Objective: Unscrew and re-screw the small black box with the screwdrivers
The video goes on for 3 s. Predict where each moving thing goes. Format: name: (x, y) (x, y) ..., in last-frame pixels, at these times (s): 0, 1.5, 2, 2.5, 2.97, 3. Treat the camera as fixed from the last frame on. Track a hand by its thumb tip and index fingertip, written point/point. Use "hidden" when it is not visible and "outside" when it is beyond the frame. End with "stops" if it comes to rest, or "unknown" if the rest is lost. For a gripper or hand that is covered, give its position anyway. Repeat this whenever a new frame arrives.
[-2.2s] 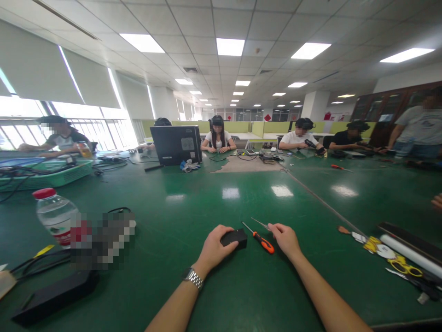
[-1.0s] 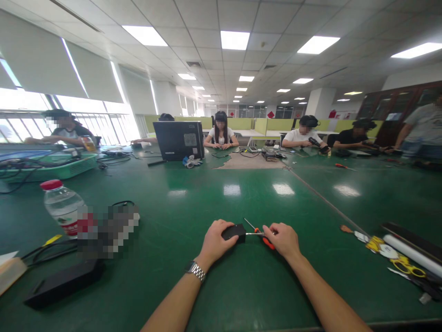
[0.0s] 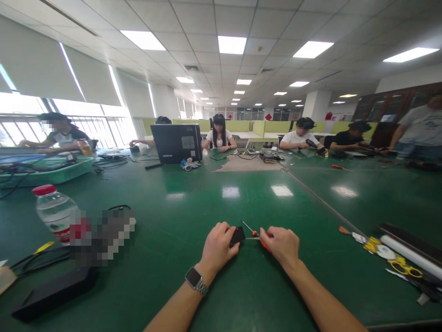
slim clear tester screwdriver: (261, 239) hidden (251, 241) (257, 237) (270, 229) (270, 229)
right hand: (262, 229)/(270, 240) (255, 233)/(258, 243) (251, 241)/(254, 245) (259, 230)/(262, 238) (272, 228)/(274, 233) (271, 228)/(274, 233)

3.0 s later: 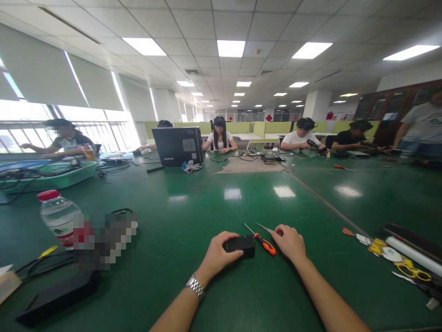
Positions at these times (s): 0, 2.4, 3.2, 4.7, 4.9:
small black box: (239, 246) (80, 295) stops
small black box: (59, 296) hidden (149, 260) (229, 235) (228, 234)
orange and black screwdriver: (262, 241) (262, 241) (262, 241) (269, 222) (266, 221)
right hand: (273, 230)/(276, 236) (272, 230)/(275, 236) (271, 231)/(275, 235) (270, 226)/(268, 227) (270, 230)/(268, 226)

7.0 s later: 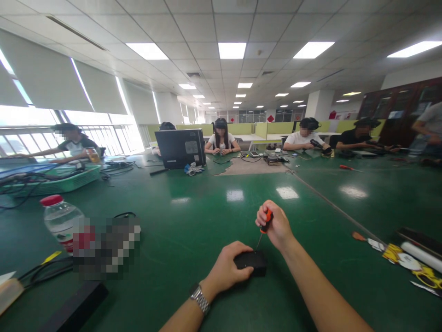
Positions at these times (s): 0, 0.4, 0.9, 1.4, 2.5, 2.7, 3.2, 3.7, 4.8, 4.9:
orange and black screwdriver: (264, 227) (265, 227) (265, 226) (261, 228) (262, 227) (259, 228) (265, 227) (257, 241) (246, 244) (248, 242)
right hand: (266, 205)/(265, 212) (264, 205)/(265, 213) (264, 205)/(263, 214) (260, 209)/(256, 216) (257, 207)/(254, 211) (256, 210)/(254, 213) (262, 206)/(260, 205) (255, 218)/(253, 219) (244, 227)/(238, 233) (245, 226)/(239, 234)

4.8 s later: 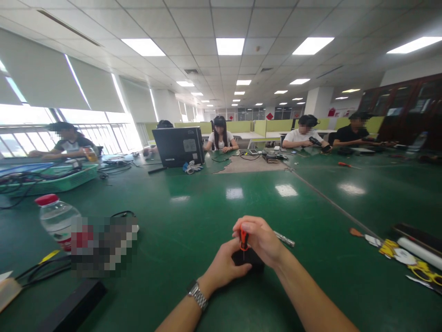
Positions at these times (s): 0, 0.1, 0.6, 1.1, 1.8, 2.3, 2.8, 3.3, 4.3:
small black box: (248, 260) (247, 259) (248, 260) (241, 246) (241, 244) (229, 232) (230, 233) (234, 236) (238, 243)
orange and black screwdriver: (244, 242) (246, 239) (248, 239) (293, 219) (294, 228) stops
slim clear tester screwdriver: (280, 237) (280, 237) (280, 237) (280, 237) (271, 233) (254, 236) (255, 236) (261, 238) (257, 240)
left hand: (249, 267)/(250, 252) (249, 267)/(250, 253) (250, 267)/(252, 250) (244, 254)/(243, 239) (244, 248)/(242, 237) (229, 233)/(227, 227) (233, 236)/(230, 230) (236, 239)/(233, 230) (243, 255)/(241, 237)
right hand: (241, 225)/(236, 230) (243, 224)/(237, 232) (244, 220)/(240, 230) (276, 211)/(279, 215) (272, 234)/(273, 233) (259, 238)/(253, 239) (259, 237)/(255, 240) (258, 238)/(258, 244) (253, 242)/(252, 244)

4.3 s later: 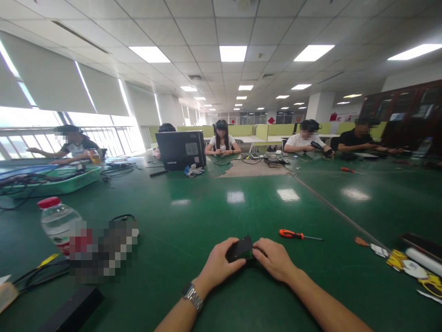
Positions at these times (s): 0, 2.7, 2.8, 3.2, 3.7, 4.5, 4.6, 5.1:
small black box: (75, 311) (75, 311) (75, 311) (114, 288) (148, 269) (252, 257) stops
small black box: (239, 250) hidden hidden (81, 303) stops
orange and black screwdriver: (297, 235) (297, 235) (297, 235) (297, 235) (290, 233) (269, 208) (263, 213) (259, 216)
slim clear tester screwdriver: (258, 249) (288, 224) stops
right hand: (254, 250)/(253, 251) (282, 231)/(283, 227) (282, 232)/(283, 227) (282, 232)/(283, 229) (278, 229)/(280, 229) (271, 185)/(269, 201) (263, 189)/(262, 205) (257, 198)/(258, 214)

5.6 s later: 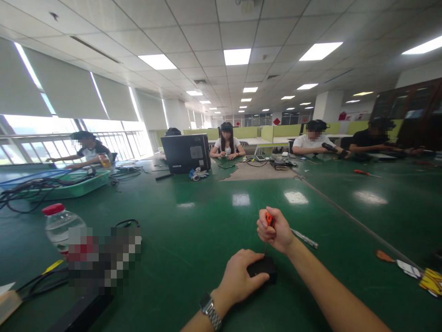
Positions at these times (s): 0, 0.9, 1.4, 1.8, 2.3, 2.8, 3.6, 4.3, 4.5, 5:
small black box: (260, 270) (260, 271) (261, 271) (261, 270) (261, 269) (260, 272) (256, 273) (256, 276) (256, 276) (257, 281)
orange and black screwdriver: (268, 228) (265, 235) (261, 238) (261, 237) (261, 238) (265, 232) (273, 234) (274, 246) (279, 240) (278, 238)
left hand: (268, 279)/(267, 258) (267, 279)/(266, 259) (267, 279)/(266, 259) (268, 279)/(266, 259) (268, 280)/(266, 259) (263, 277)/(263, 257) (253, 279)/(255, 260) (254, 280)/(255, 261) (254, 280)/(255, 261) (255, 288)/(258, 267)
right hand: (266, 208)/(267, 226) (263, 217)/(264, 226) (256, 223)/(257, 231) (255, 224)/(256, 231) (253, 223)/(254, 232) (260, 210)/(260, 215) (277, 210)/(274, 219) (278, 223)/(273, 234) (287, 220)/(279, 232) (288, 217)/(279, 220)

